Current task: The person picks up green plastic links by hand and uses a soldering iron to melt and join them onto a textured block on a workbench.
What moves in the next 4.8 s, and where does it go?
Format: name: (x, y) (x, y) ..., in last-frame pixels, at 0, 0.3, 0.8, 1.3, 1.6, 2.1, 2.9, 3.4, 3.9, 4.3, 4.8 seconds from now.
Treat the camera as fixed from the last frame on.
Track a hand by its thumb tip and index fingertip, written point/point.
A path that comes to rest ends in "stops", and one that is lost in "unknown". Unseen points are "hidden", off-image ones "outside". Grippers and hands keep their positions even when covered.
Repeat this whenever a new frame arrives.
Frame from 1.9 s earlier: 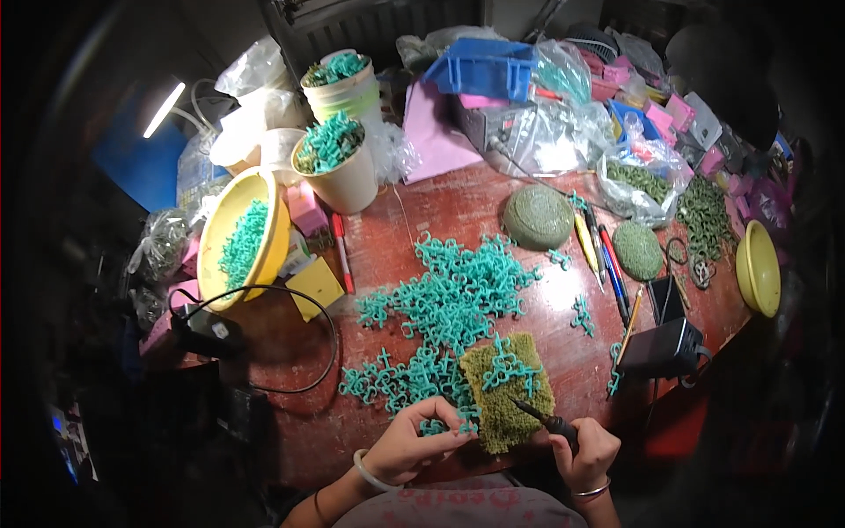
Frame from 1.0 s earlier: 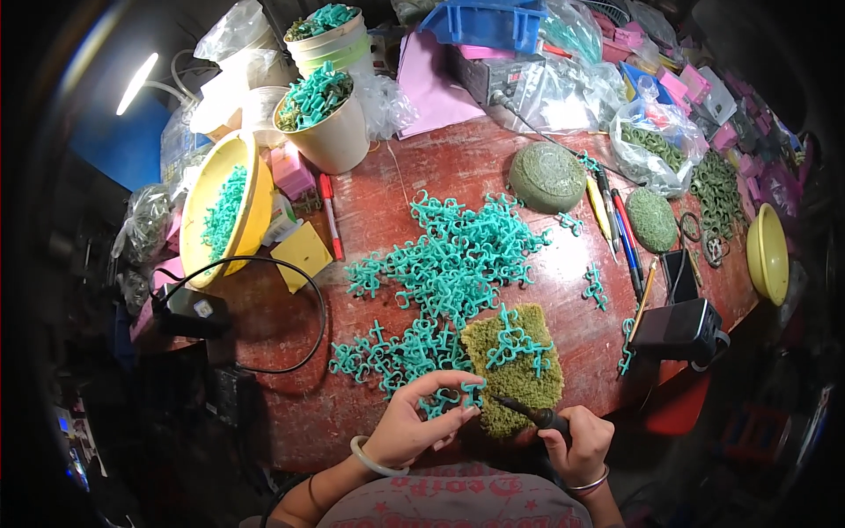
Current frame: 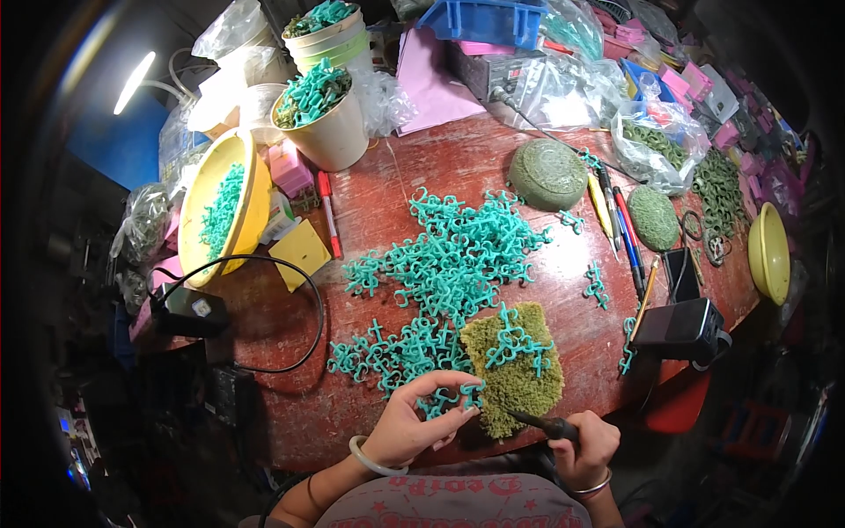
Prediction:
black soldering iron: (556, 428) (566, 417) (541, 425) (537, 423) (534, 423) (568, 418) (556, 423) (543, 424) (542, 424) (556, 423) (563, 419)
right hand: (537, 438)/(566, 430) (555, 428)/(586, 425) (530, 437)/(559, 428) (524, 436)/(555, 426) (522, 435)/(553, 426) (557, 427)/(585, 423) (543, 437)/(569, 428) (532, 439)/(560, 428) (529, 439)/(558, 428) (541, 439)/(568, 429) (551, 433)/(579, 425)

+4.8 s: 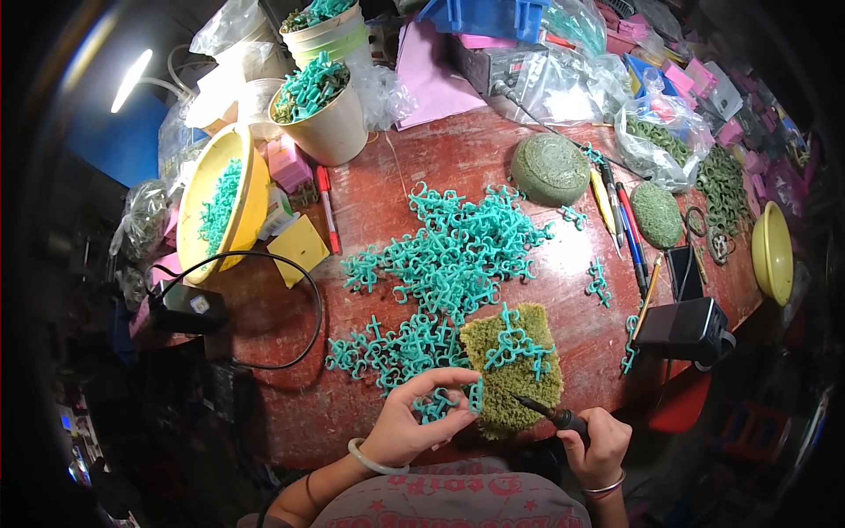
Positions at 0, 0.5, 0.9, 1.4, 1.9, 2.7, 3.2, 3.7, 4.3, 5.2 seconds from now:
black soldering iron: (564, 418) (560, 415) (562, 417) (556, 417) (554, 413) (554, 411) (555, 410) (559, 413) (555, 418) (541, 419)
teal plastic link: hidden hidden hidden hidden hidden hidden (425, 379) (474, 410) (470, 398) (470, 399)
handful of teal plastic links: (433, 405) (428, 404) (429, 403) (428, 403) (363, 371) (374, 381) (382, 388) (430, 416) stops
left hand: (471, 421)/(475, 381) (468, 415)/(471, 377) (468, 414)/(471, 376) (466, 415)/(469, 378) (396, 355)/(394, 349) (401, 373)/(414, 362) (413, 389)/(409, 377) (456, 427)/(458, 407) (465, 418)/(473, 384) (469, 421)/(473, 385)
right hand: (552, 432)/(580, 424) (550, 427)/(580, 421) (550, 429)/(581, 421) (543, 428)/(576, 420) (543, 425)/(574, 419) (543, 423)/(573, 418) (543, 423)/(574, 417) (548, 426)/(578, 419) (541, 432)/(571, 423) (527, 433)/(560, 424)

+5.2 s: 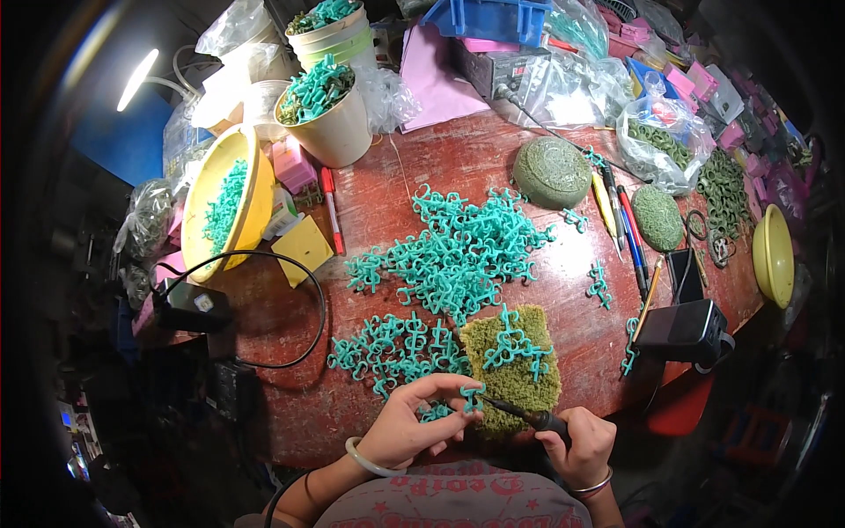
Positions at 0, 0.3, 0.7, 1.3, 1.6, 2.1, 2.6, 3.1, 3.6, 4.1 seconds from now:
black soldering iron: (541, 420) (566, 421) (542, 424) (534, 423) (554, 426) (558, 421) (562, 416) stops
handful of teal plastic links: (433, 412) (436, 411) (434, 411) (434, 411) (435, 411) (427, 413) (427, 413) (421, 411) (386, 393) (184, 252)
left hand: (470, 421)/(475, 385) (472, 419)/(478, 385) (471, 416)/(477, 384) (469, 417)/(477, 385) (471, 417)/(479, 386) (465, 419)/(471, 384) (464, 418)/(471, 381) (458, 415)/(464, 371) (402, 375)/(400, 360) (144, 240)/(166, 224)
right hand: (528, 434)/(560, 425) (548, 433)/(578, 425) (529, 436)/(559, 426) (523, 436)/(554, 427) (539, 439)/(568, 429) unknown

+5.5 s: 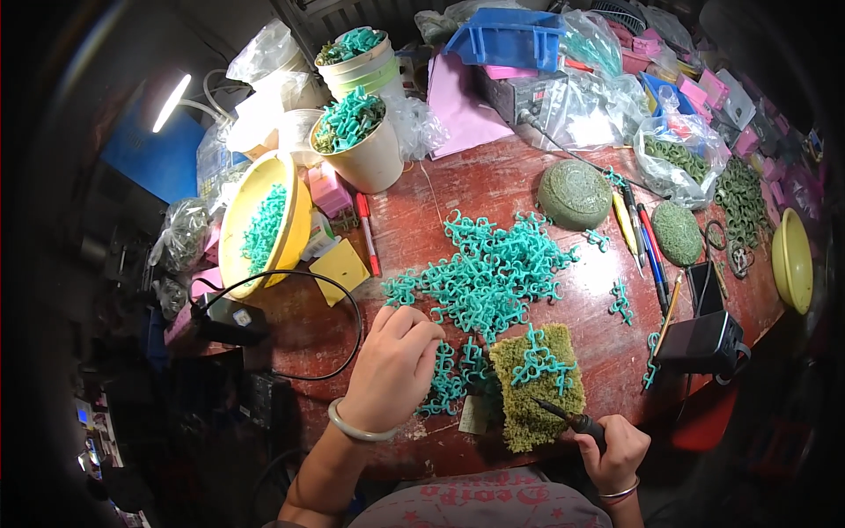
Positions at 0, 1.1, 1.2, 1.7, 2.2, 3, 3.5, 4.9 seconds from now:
black soldering iron: (580, 424) (581, 425) (581, 425) (581, 425) (581, 422) (583, 414) (548, 396) (563, 379)
teal plastic link: hidden hidden hidden hidden hidden (468, 394) (514, 427) (513, 409)
small cluster of teal plastic links: (436, 370) hidden hidden hidden hidden (378, 384) stops
left hand: (435, 343)/(443, 335) (418, 376)/(419, 372) (412, 384)/(413, 380) (411, 390)/(415, 381) (405, 394)/(408, 390) (456, 416)/(469, 374) (490, 443)/(515, 410) (493, 431)/(512, 396)

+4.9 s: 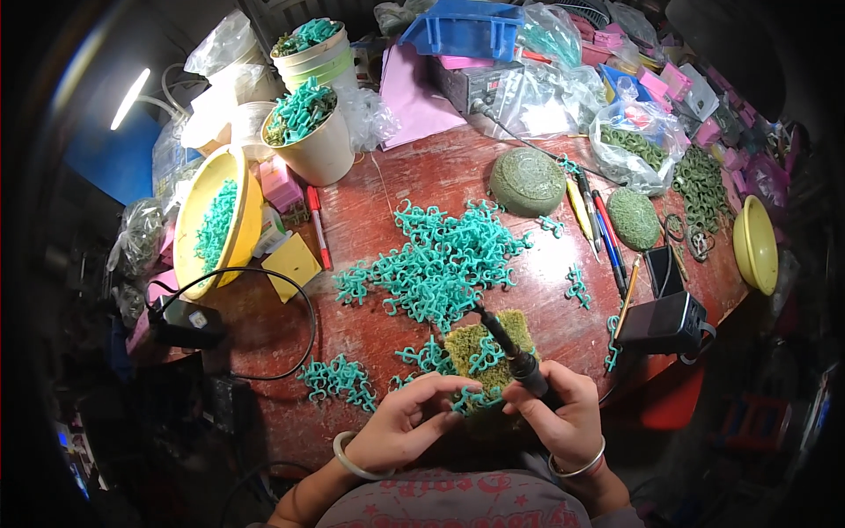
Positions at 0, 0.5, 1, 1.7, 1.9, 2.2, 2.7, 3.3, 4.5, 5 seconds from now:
black soldering iron: (524, 366) (558, 371) (549, 424) (522, 420) (521, 420) (528, 423) (529, 421) (542, 421) hidden (555, 406)
teal plastic link: (475, 399) (464, 391) (458, 388) (460, 395) (460, 395) (461, 395) (460, 394) (454, 389) (446, 385) (438, 378)
left hand: (458, 421)/(474, 386) (457, 411)/(460, 378) (454, 410)/(465, 376) (453, 412)/(469, 380) (453, 413)/(469, 378) (454, 412)/(468, 379) (452, 411)/(468, 379) (451, 412)/(462, 375) (452, 406)/(457, 362) (446, 401)/(450, 359)
right hand: (512, 396)/(512, 391) (540, 388)/(553, 375) (535, 435)/(562, 425) (511, 434)/(539, 425) (511, 434)/(539, 425) (519, 434)/(543, 426) (517, 433)/(545, 426) (536, 437)/(565, 428) unknown

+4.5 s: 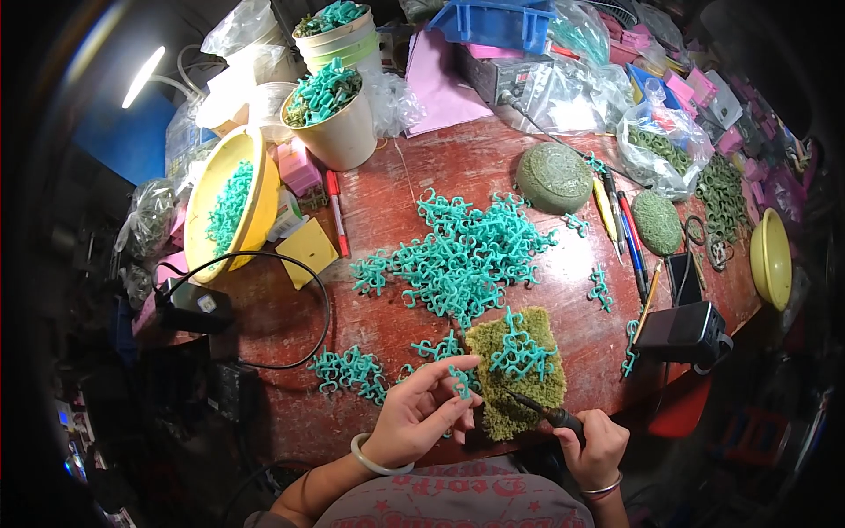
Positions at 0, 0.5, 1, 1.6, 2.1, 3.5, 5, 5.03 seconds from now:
black soldering iron: hidden (569, 408) (533, 373) (548, 389) (525, 396) (543, 418) (535, 420) (535, 420)
teal plastic link: (462, 381) (454, 375) hidden hidden (507, 435) (474, 391) stops
left hand: (467, 404)/(474, 359) (462, 398)/(467, 355) (458, 414)/(450, 401) (472, 412)/(472, 399) (484, 431)/(493, 417) (471, 410)/(483, 378) stops

